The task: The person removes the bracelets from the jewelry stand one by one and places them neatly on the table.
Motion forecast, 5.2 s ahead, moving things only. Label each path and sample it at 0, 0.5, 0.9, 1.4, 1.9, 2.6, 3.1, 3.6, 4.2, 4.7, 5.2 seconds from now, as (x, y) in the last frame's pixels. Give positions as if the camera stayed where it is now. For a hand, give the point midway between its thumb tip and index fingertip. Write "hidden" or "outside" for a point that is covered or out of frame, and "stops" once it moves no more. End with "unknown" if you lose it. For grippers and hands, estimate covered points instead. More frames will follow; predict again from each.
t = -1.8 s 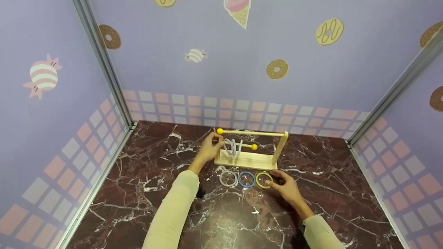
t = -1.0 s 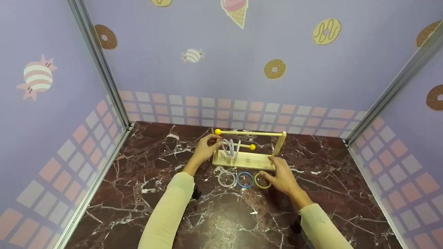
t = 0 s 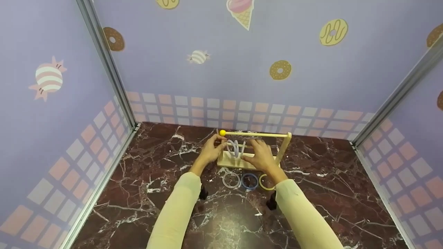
pale grey-white bracelet: (243, 150) (243, 151) (242, 150) (243, 151) (243, 151) (245, 151) (251, 150) (256, 151) (263, 155) (260, 166) (248, 177)
right hand: (242, 147) (240, 145) (239, 146) (239, 146) (240, 147) (242, 147) (248, 147) (253, 147) (259, 153) (258, 164) (247, 173)

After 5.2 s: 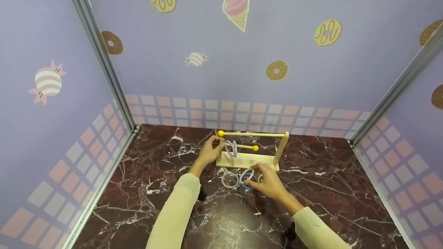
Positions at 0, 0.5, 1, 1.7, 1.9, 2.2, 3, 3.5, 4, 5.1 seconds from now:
pale grey-white bracelet: (246, 177) (235, 186) (229, 195) stops
right hand: (246, 173) (234, 183) (228, 191) (228, 196) stops

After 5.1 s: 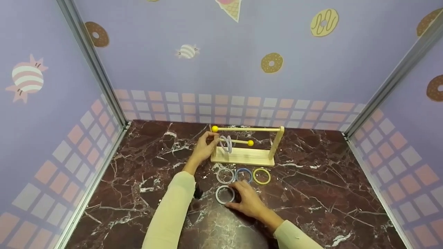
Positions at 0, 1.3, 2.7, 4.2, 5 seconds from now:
right hand: (224, 193) (225, 192) (233, 150) (228, 142) (226, 143)

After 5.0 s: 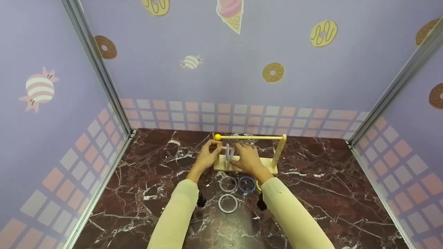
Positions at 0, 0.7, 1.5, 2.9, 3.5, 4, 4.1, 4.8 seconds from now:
lavender bracelet: (231, 153) (231, 155) (237, 155) (255, 160) (255, 174) (251, 188) (251, 189) (247, 200)
right hand: (229, 151) (230, 152) (235, 152) (253, 156) (254, 172) (251, 185) (251, 187) (247, 196)

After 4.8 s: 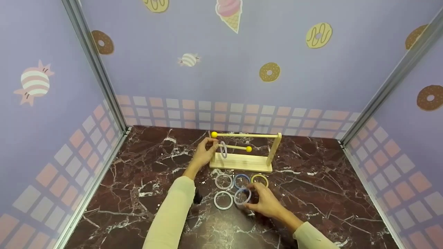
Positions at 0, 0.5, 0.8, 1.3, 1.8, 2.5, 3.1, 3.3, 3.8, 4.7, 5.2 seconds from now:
right hand: (242, 193) (241, 196) (240, 196) (240, 197) (240, 197) (241, 197) (240, 195) (242, 191) (239, 167) (224, 149) (222, 150)

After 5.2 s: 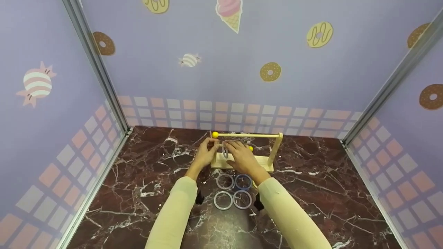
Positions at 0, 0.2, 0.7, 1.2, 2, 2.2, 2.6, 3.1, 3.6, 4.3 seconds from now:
pale pinkish-lilac bracelet: (225, 150) (226, 150) (231, 152) (234, 153) (236, 154) (238, 154) (249, 154) (253, 157) (262, 172) (263, 193)
right hand: (223, 150) (224, 150) (227, 149) (231, 149) (234, 151) (236, 149) (247, 149) (250, 154) (259, 167) (262, 190)

